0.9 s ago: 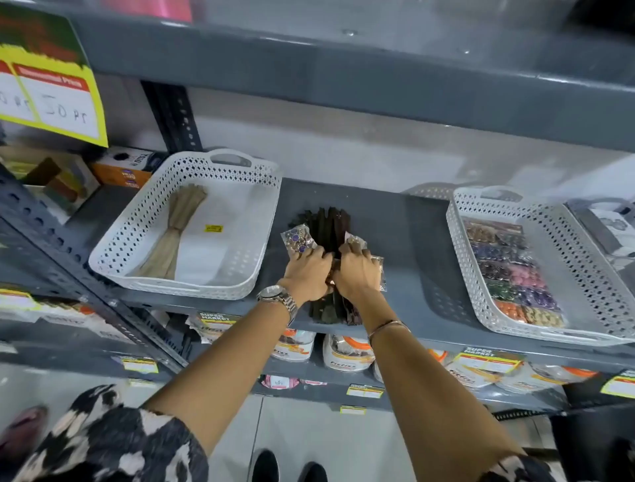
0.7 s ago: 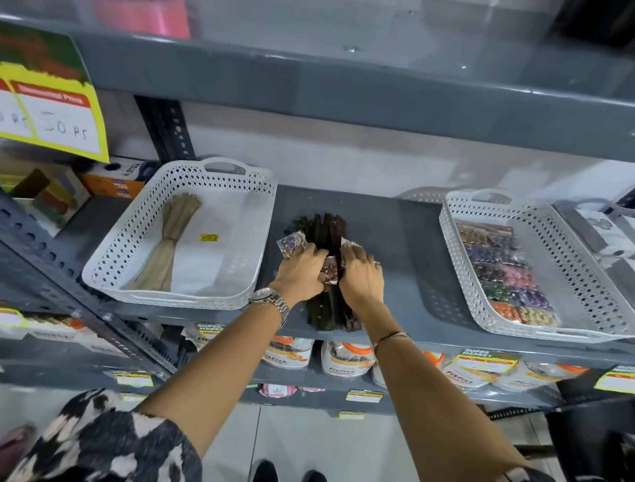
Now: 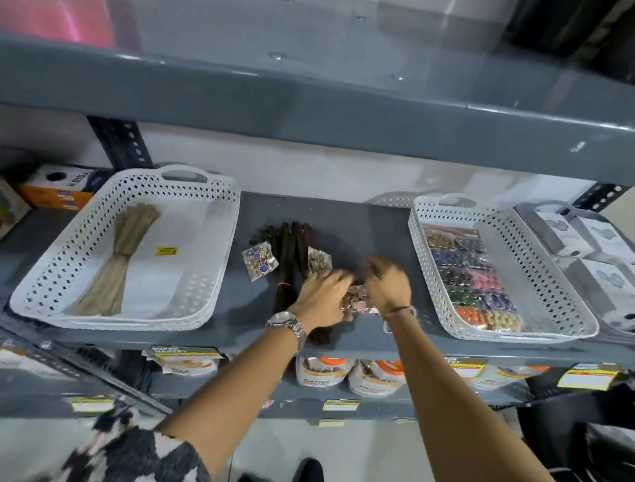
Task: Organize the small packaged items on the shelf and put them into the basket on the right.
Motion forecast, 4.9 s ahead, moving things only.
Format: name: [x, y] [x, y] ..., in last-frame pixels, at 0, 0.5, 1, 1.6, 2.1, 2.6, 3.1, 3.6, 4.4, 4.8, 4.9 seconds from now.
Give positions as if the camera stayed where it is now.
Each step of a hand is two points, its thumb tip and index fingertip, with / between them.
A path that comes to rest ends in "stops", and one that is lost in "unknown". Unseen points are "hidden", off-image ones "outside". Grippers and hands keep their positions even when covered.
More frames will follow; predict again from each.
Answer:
packet of blue and silver buttons: [260, 260] [314, 273] [368, 285] [360, 281] [362, 280] [482, 260] [466, 313] [471, 315] [480, 318] stops
packet of copper-pink buttons: [357, 299] [361, 311] [379, 319] [362, 311] [362, 311] [385, 315] [374, 312] [422, 273] [507, 320] [517, 321] [517, 321]
packet of brown and white buttons: [395, 316] [396, 301] [394, 301] [392, 300] [392, 300] [392, 300] [392, 300] [392, 300] [397, 303] [402, 280] [400, 285]
packet of dark gold buttons: [319, 261] [352, 266] stops
left hand: [342, 300]/[346, 267] [262, 272]/[267, 239] [354, 291]/[351, 255] [292, 285]/[291, 262] [355, 287]/[341, 273] [370, 323]/[378, 299] [360, 320]/[342, 278] [408, 280]/[399, 252] [401, 313]/[393, 274] [411, 295]/[387, 243] [406, 284]/[385, 237]
right hand: [359, 269]/[352, 255] [356, 274]/[352, 255] [377, 289]/[374, 269] [361, 294]/[367, 272] [370, 294]/[381, 280] [496, 276]/[485, 263] [480, 310]/[470, 296] [418, 275]/[413, 259] [519, 325]/[521, 324] [418, 265]/[417, 257] [394, 272]/[395, 258]

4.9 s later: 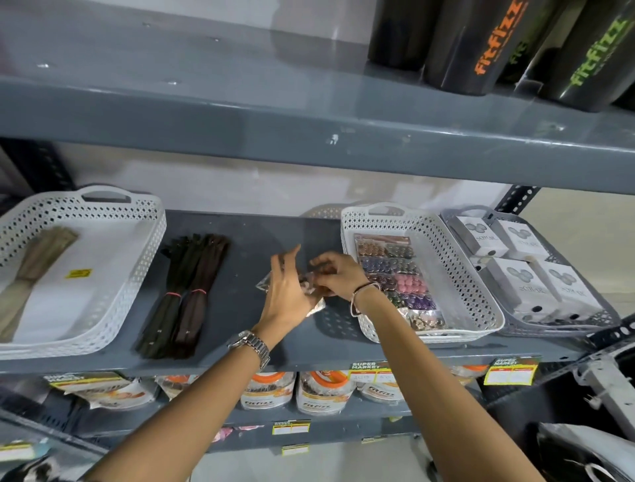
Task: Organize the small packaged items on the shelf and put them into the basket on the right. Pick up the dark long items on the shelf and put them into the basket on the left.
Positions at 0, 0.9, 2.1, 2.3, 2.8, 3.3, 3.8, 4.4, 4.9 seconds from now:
packet of brown and white buttons: [313, 293] [361, 240] [386, 297] stops
packet of dark gold buttons: [268, 283] [268, 283] [278, 282] [278, 282] [407, 266] [416, 297] stops
bundle of dark green zippers: [173, 294] [173, 294] [173, 294] [173, 294] [173, 294] [173, 294] [173, 294] [166, 292] [60, 236]
bundle of dark brown zippers: [197, 292] [197, 292] [197, 292] [197, 292] [197, 292] [197, 292] [197, 292] [205, 290] [115, 246]
left hand: [320, 291]/[299, 247] [346, 246]/[349, 229] [284, 300]/[268, 270] [274, 300]/[275, 266] [397, 279]/[404, 259] [380, 293]/[396, 278] [299, 242]/[308, 216] [171, 279]/[185, 255] [62, 223]/[71, 198]
right hand: [304, 280]/[309, 267] [377, 251]/[379, 240] [292, 276]/[288, 270] [291, 277]/[283, 270] [409, 266]/[410, 260] [426, 301]/[416, 287] [340, 254]/[341, 238] [192, 280]/[200, 276] [103, 211]/[97, 214]

